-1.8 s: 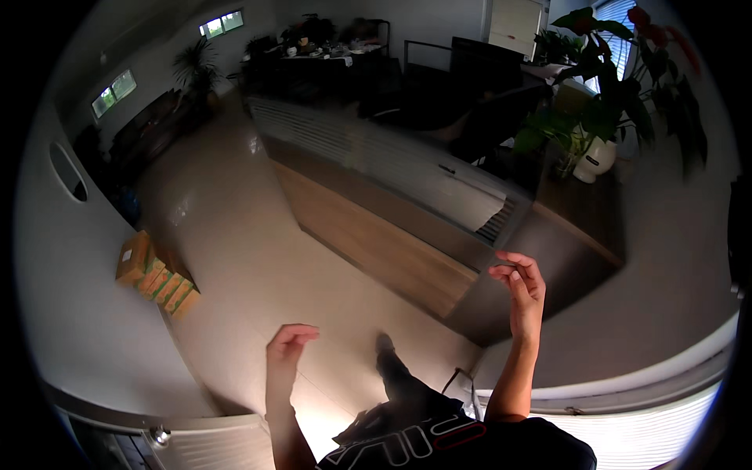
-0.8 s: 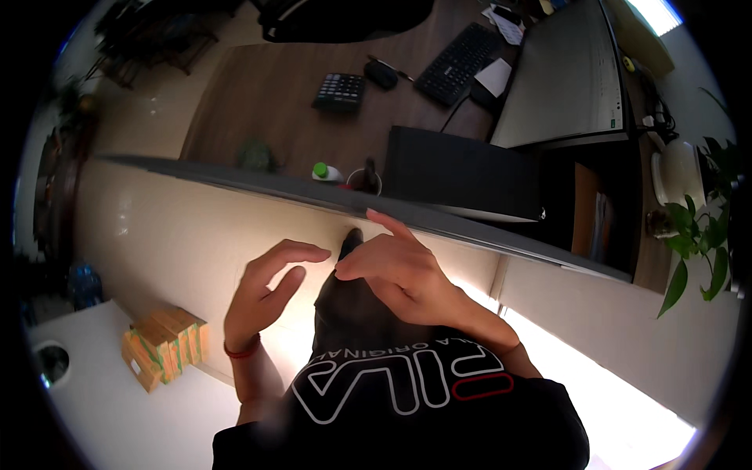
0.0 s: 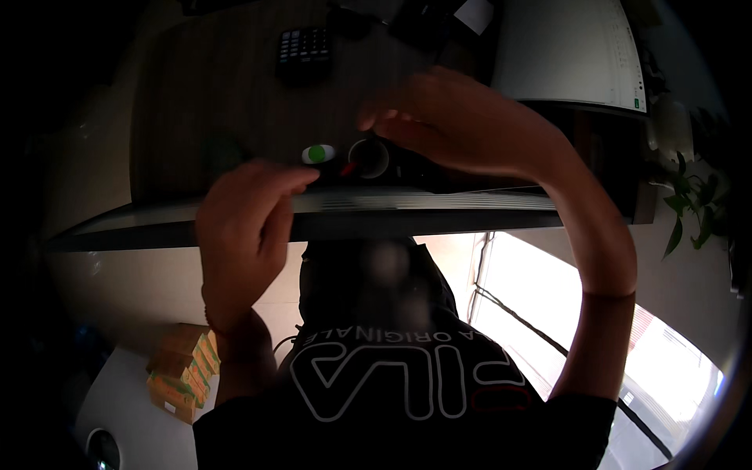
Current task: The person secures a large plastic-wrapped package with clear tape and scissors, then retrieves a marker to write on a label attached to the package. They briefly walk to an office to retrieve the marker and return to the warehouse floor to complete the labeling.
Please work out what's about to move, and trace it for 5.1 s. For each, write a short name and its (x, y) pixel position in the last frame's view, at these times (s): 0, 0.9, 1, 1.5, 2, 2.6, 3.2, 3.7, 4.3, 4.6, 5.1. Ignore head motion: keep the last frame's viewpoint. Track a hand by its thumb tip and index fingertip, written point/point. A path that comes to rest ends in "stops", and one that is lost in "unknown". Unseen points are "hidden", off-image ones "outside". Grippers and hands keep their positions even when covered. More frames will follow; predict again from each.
black and silver marker: hidden hidden hidden (591, 318) (575, 344) (598, 322) (624, 289) (618, 305) (610, 352) (611, 355) (602, 380)
black marker cap: hidden hidden hidden (597, 341) (581, 349) (600, 327) (629, 290) (619, 309) (609, 357) (611, 359) (605, 379)
striped mesh door curtain: (552, 335) (552, 335) (552, 335) (552, 335) (552, 335) (613, 347) (547, 397) (547, 397) hidden hidden hidden
left hand: (283, 187)/(308, 172) (347, 159)/(343, 140) (343, 157)/(340, 138) (562, 352)/(592, 292) (574, 352)/(574, 348) (598, 323)/(600, 323) (624, 294)/(622, 293) (619, 308)/(618, 305) (611, 352)/(610, 351) (616, 351)/(614, 350) (607, 372)/(606, 374)
right hand: (385, 133)/(378, 128) (383, 137)/(386, 131) (399, 127)/(401, 122) (606, 334)/(595, 327) (563, 372)/(567, 364) (609, 351)/(609, 348) (606, 359)/(606, 358) (615, 332)/(617, 329) (610, 352)/(613, 354) (612, 355)/(613, 355) (605, 380)/(604, 378)

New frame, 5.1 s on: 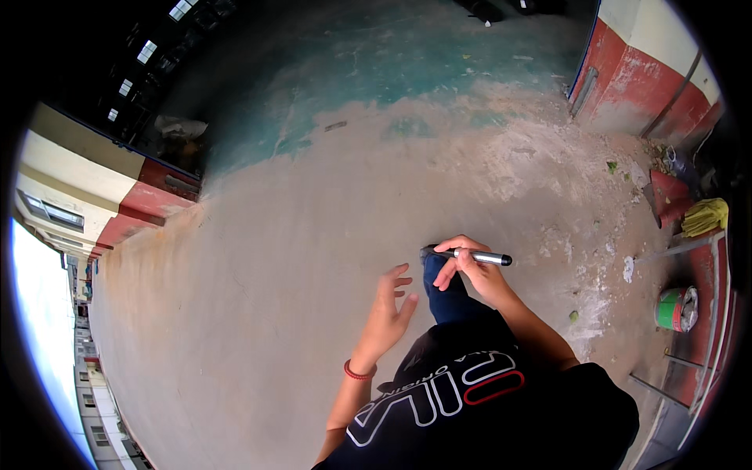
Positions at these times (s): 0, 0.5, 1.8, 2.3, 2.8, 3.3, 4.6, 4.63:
black and silver marker: (476, 255) (309, 56) outside outside outside outside outside outside
black marker cap: (437, 251) (288, 62) outside outside outside outside outside outside
left hand: (414, 299)/(404, 272) (303, 91)/(298, 85) outside unknown
right hand: (455, 253)/(437, 256) (295, 56)/(291, 66) outside outside outside outside outside outside

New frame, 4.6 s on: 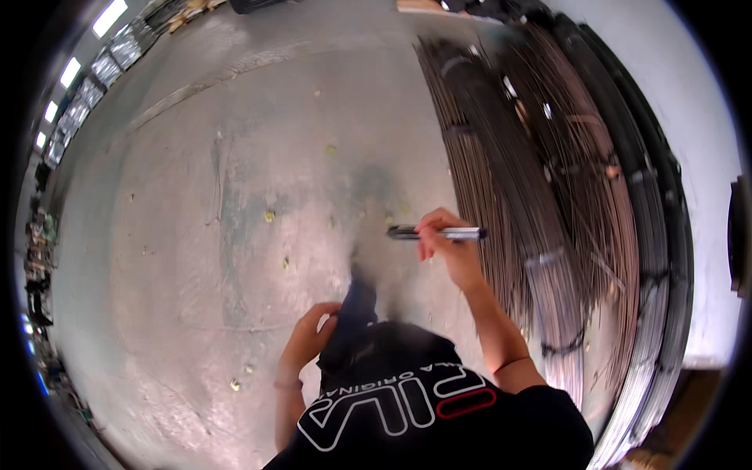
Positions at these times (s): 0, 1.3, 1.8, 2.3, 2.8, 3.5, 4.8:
black and silver marker: (448, 234) outside outside outside outside outside outside
black marker cap: (403, 233) outside outside outside outside outside outside
left hand: (336, 315)/(339, 301) outside outside outside outside outside outside
right hand: (427, 225)/(424, 227) outside outside outside outside outside outside

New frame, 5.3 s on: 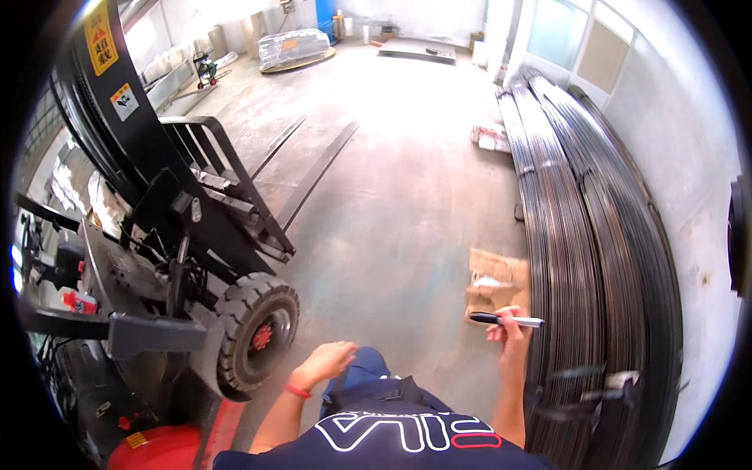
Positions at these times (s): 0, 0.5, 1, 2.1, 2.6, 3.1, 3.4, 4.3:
black and silver marker: (513, 321) (423, 140) (438, 78) (370, 33) (351, 20) (356, 27) (332, 16) (304, 25)
black marker cap: (483, 317) (401, 146) (426, 81) (366, 35) (334, 35) (318, 33) (304, 37) (287, 33)
left hand: (353, 359)/(356, 349) (382, 161)/(386, 164) (389, 96)/(391, 98) (365, 32)/(368, 36) (335, 35)/(334, 36) (320, 33)/(318, 34) (305, 37)/(304, 37) (288, 32)/(288, 33)
right hand: (504, 314)/(500, 319) (415, 139)/(412, 144) (436, 76)/(432, 81) (366, 34)/(367, 35) (352, 19)/(352, 20) (358, 25)/(356, 26) (334, 16)/(332, 16) (303, 25)/(303, 27)

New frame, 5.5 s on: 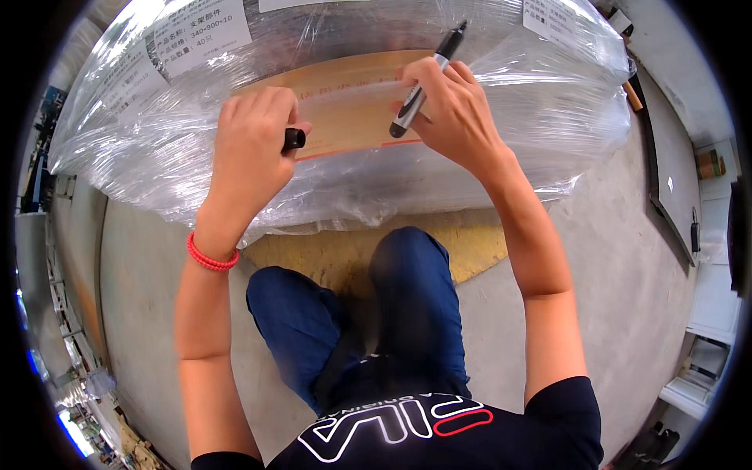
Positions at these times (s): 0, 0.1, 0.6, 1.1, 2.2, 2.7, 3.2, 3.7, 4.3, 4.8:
black and silver marker: (428, 80) (425, 76) (426, 77) (417, 75) (277, 67) (391, 76) (384, 78) (451, 147) (498, 211) (446, 191)
black marker cap: (293, 140) (299, 136) (302, 126) (310, 120) (270, 146) (264, 104) (261, 101) (338, 202) (334, 244) (306, 275)
clear plastic stretch wrap: (347, 123) (347, 123) (347, 123) (347, 123) (347, 123) (341, 128) (336, 142) (343, 146) (360, 164) (365, 170)
left hand: (299, 119)/(292, 111) (303, 123)/(293, 113) (306, 119)/(301, 89) (296, 118)/(299, 88) (246, 144)/(248, 127) (262, 102)/(266, 89) (257, 102)/(263, 83) (348, 197)/(348, 200) (333, 225)/(338, 230) (310, 263)/(316, 271)
right hand: (407, 98)/(412, 83) (410, 93)/(415, 82) (417, 98)/(416, 88) (416, 96)/(412, 87) (272, 85)/(242, 91) (377, 68)/(362, 56) (367, 81)/(366, 67) (345, 77)/(361, 59) (490, 175)/(481, 171) (431, 168)/(430, 173)

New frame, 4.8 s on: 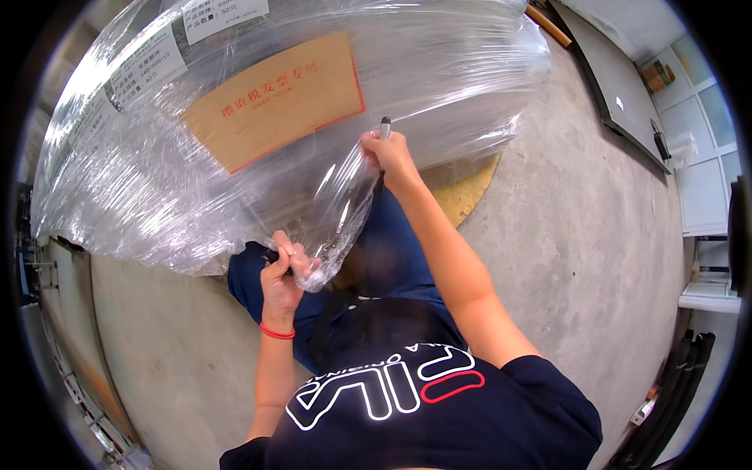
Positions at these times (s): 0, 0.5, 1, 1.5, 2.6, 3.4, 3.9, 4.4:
black and silver marker: (383, 153) (389, 138) (398, 163) (369, 157) (359, 165) (327, 190) (356, 192) (294, 158)
black marker cap: (276, 261) (253, 251) (286, 174) (278, 237) (267, 192) (259, 189) (251, 189) (243, 193)
clear plastic stretch wrap: (311, 164) (308, 169) (316, 161) (302, 169) (296, 146) (284, 139) (281, 140) (276, 135)
left hand: (276, 247)/(285, 255) (260, 248)/(271, 220) (286, 154)/(294, 145) (290, 219)/(289, 214) (259, 180)/(259, 148) (263, 174)/(253, 146) (266, 175)/(253, 154) (263, 182)/(255, 158)
right hand: (363, 137)/(364, 143) (368, 127)/(368, 134) (375, 140)/(372, 145) (360, 126)/(356, 128) (356, 129)/(341, 124) (311, 190)/(300, 185) (345, 189)/(336, 187) (291, 165)/(275, 154)

